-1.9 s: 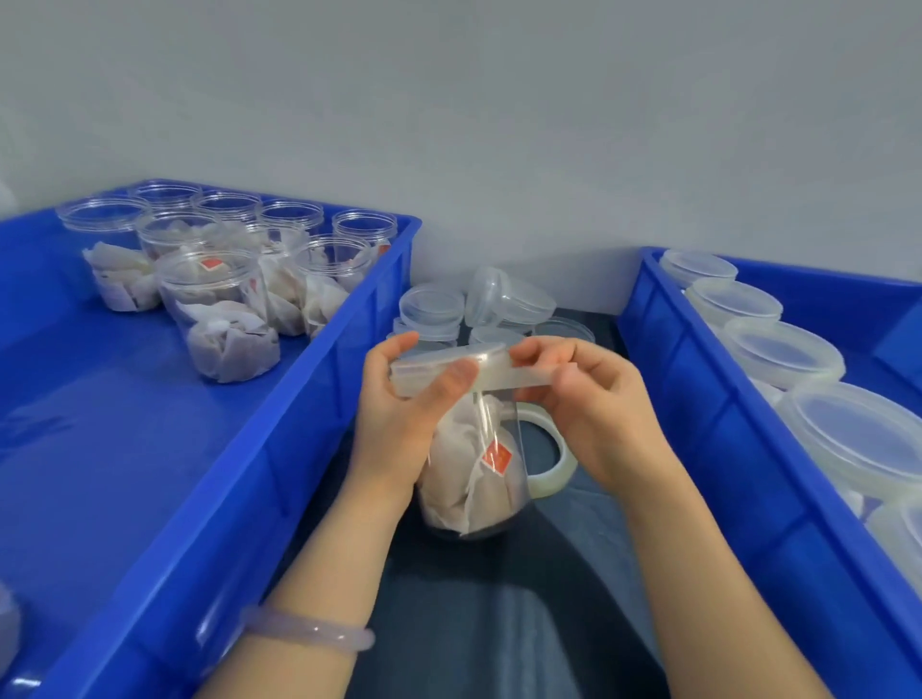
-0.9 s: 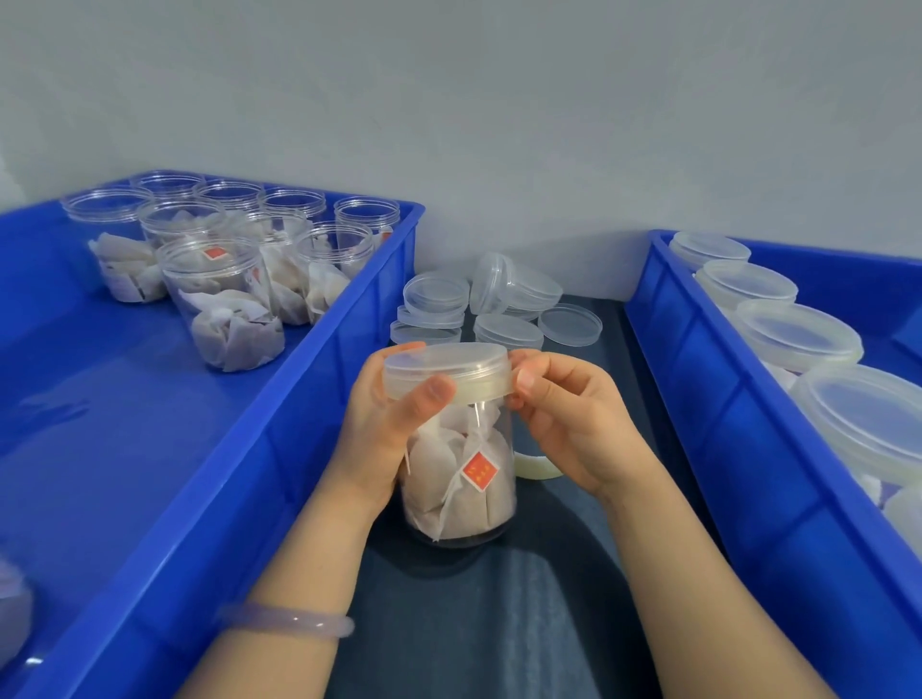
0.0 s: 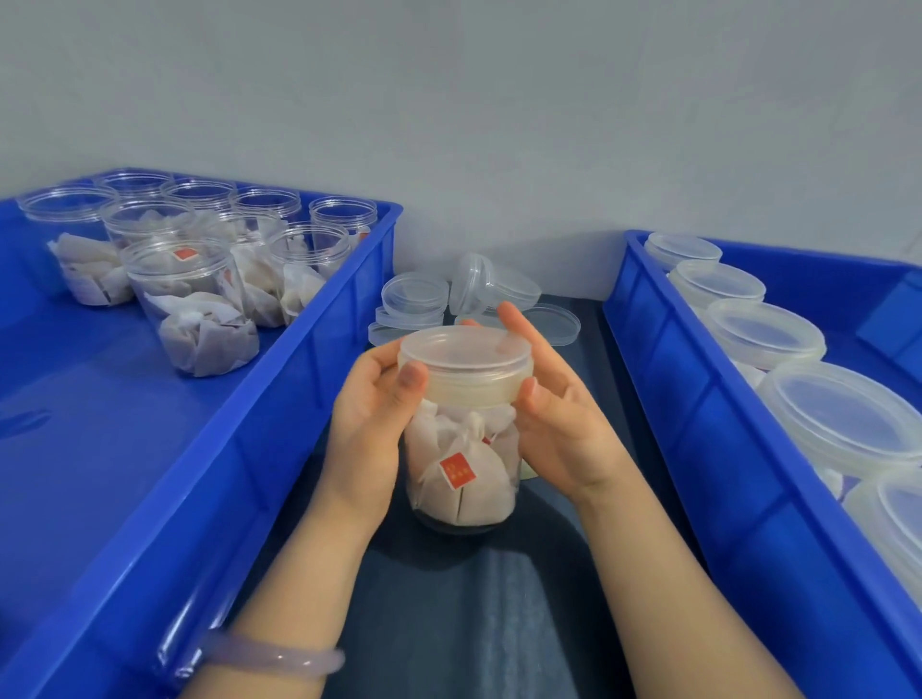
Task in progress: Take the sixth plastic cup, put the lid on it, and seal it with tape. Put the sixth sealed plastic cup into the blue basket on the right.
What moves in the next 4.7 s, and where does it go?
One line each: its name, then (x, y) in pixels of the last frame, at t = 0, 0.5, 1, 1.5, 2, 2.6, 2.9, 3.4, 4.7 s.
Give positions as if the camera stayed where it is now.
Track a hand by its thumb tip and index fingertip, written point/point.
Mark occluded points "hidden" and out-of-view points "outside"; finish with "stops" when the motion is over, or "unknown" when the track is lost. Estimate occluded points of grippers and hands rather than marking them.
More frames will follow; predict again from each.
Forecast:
lidded clear plastic cup of tea bags: (464, 429) (451, 422) (452, 416) (444, 434) (434, 445) (791, 93) (829, 142) (767, 269) (746, 265)
clear plastic cup of tea bags: (308, 271) (308, 271) (308, 271) (308, 271) (308, 271) (308, 271) (308, 271) hidden (305, 292)
left hand: (431, 356)/(425, 345) (378, 323)/(436, 328) (405, 320)/(429, 296) (401, 320)/(422, 305) (383, 315)/(411, 313) (726, 29)/(744, 44) (785, 101)/(811, 102) (745, 231)/(728, 247) (288, 267)/(306, 262)
right hand: (512, 385)/(484, 310) (490, 318)/(463, 321) (493, 321)/(464, 302) (466, 317)/(457, 312) (452, 299)/(432, 324) (836, 18)/outside (876, 99)/(842, 83) (788, 251)/(769, 231) (317, 257)/(313, 240)

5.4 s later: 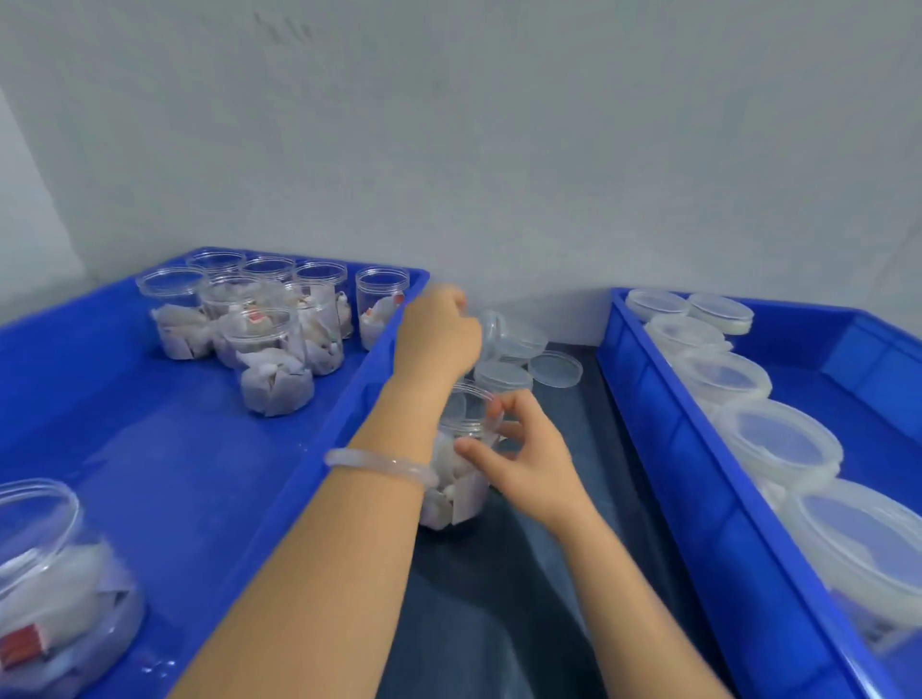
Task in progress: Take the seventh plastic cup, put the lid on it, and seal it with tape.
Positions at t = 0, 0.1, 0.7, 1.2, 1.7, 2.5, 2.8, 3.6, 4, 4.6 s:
clear plastic cup of tea bags: (460, 461) (471, 458) (499, 428) (499, 431) (498, 432) (497, 434) (498, 432) (504, 435) (456, 420) (455, 408)
translucent round plastic lid: hidden (441, 343) (421, 367) (471, 371) (501, 384) (497, 389) (498, 389) (503, 387) (454, 376) (455, 374)
roll of clear tape: (560, 441) (560, 441) (560, 441) (560, 441) (560, 441) (560, 441) (560, 441) (560, 441) (574, 444) (525, 460)
left hand: (450, 323)/(462, 305) (449, 364)/(461, 363) (406, 374)/(419, 380) (427, 332)/(440, 362) (478, 355)/(487, 340) (433, 358)/(465, 350) (423, 363)/(463, 355) (449, 370)/(500, 378) (407, 377)/(430, 369) (505, 460)/(493, 451)
right hand: (452, 447)/(486, 423) (461, 459)/(491, 433) (468, 472)/(514, 388) (469, 474)/(517, 393) (541, 355)/(550, 327) (463, 424)/(493, 352) (478, 381)/(491, 363) (468, 423)/(490, 353) (517, 456)/(542, 455) (514, 496)/(513, 454)

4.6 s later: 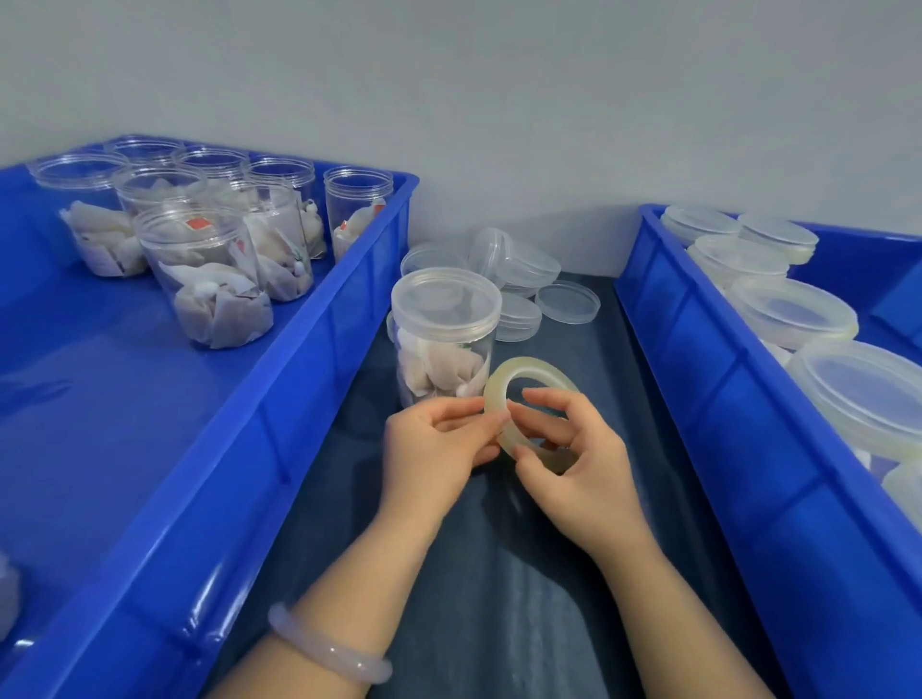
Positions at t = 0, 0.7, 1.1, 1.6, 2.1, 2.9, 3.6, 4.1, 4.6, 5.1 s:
roll of clear tape: (534, 412) (557, 406) (547, 407) (560, 403) (567, 402) (552, 404) (552, 405) (558, 401) (546, 404) (554, 397)
left hand: (507, 410)/(493, 399) (508, 432)/(498, 408) (503, 435)/(493, 421) (507, 426)/(512, 421) (506, 426)/(507, 427) (501, 428)/(510, 435) (490, 420)/(497, 435) (501, 420)/(509, 424) (496, 431)/(498, 443) (493, 424)/(504, 438)
right hand: (516, 453)/(519, 404) (504, 445)/(503, 400) (494, 449)/(492, 406) (502, 447)/(504, 403) (501, 442)/(509, 400) (499, 441)/(510, 398) (491, 447)/(501, 408) (492, 443)/(505, 413) (490, 454)/(504, 419) (490, 445)/(505, 411)

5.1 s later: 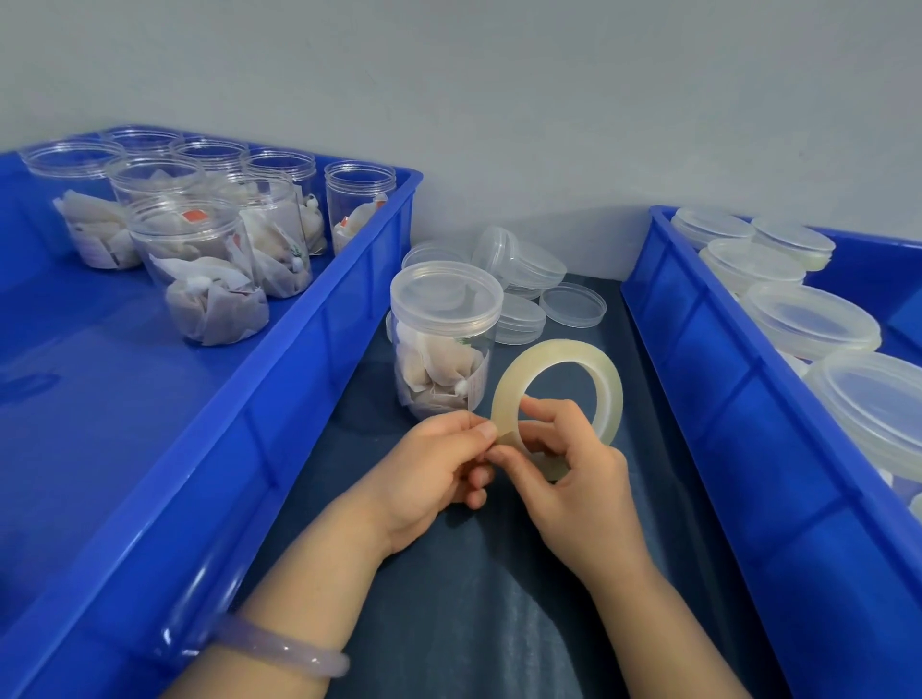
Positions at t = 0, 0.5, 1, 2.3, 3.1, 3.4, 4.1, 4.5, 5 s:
roll of clear tape: (558, 405) (559, 409) (555, 407) (562, 413) (558, 440) (565, 444) (578, 436) (562, 419) (569, 411)
left hand: (493, 431)/(504, 447) (502, 427)/(506, 430) (505, 439)/(506, 446) (503, 432)/(509, 402) (514, 442)/(512, 450) (511, 452)/(533, 429) (508, 436)/(513, 420) (504, 433)/(505, 415) (495, 426)/(519, 429)
right hand: (490, 453)/(507, 418) (493, 451)/(498, 417) (491, 458)/(517, 420) (503, 452)/(503, 420) (533, 458)/(534, 474) (534, 452)/(515, 444) (562, 423)/(610, 375) (513, 438)/(498, 455) (516, 444)/(501, 446)

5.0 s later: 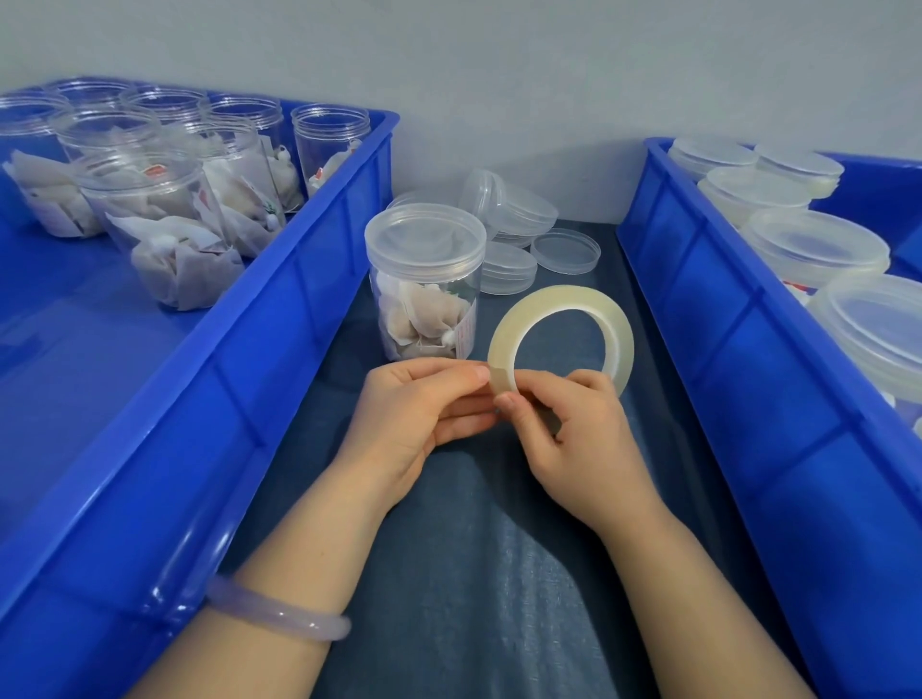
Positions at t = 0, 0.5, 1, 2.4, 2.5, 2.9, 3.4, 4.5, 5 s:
roll of clear tape: (560, 353) (548, 354) (553, 357) (576, 350) (573, 348) (561, 348) (558, 345) (579, 344) (533, 356)
left hand: (484, 374)/(508, 374) (478, 391)/(492, 381) (478, 383)/(497, 381) (513, 382)/(514, 356) (520, 381)/(519, 356) (508, 374)/(511, 357) (505, 384)/(506, 364) (516, 362)/(520, 338) (529, 369)/(524, 339)
right hand: (506, 391)/(492, 394) (489, 393)/(478, 394) (496, 394)/(482, 395) (521, 388)/(503, 386) (518, 389)/(500, 387) (517, 384)/(496, 384) (515, 386)/(492, 388) (515, 380)/(506, 384) (553, 372)/(526, 406)

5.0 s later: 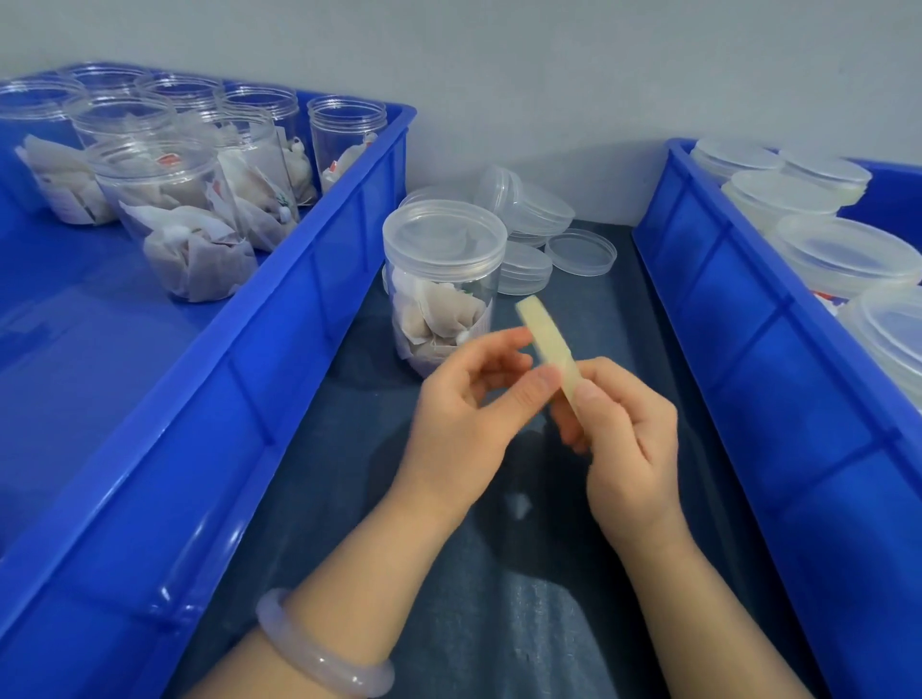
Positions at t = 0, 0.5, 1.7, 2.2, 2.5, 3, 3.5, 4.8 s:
roll of clear tape: (555, 360) (514, 387) (466, 403) (451, 407) (450, 413) (445, 419) (460, 424) (517, 400)
left hand: (550, 374)/(543, 342) (539, 360)/(586, 378) (536, 396)/(545, 398) (519, 391)/(529, 400) (516, 397)/(529, 407) (510, 397)/(521, 423) (513, 396)/(529, 428) (561, 371)/(495, 448)
right hand: (576, 378)/(547, 412) (563, 383)/(541, 425) (529, 438)/(536, 428) (516, 437)/(510, 422) (525, 431)/(515, 415) (513, 427)/(507, 427) (526, 422)/(518, 416) (675, 331)/(660, 340)

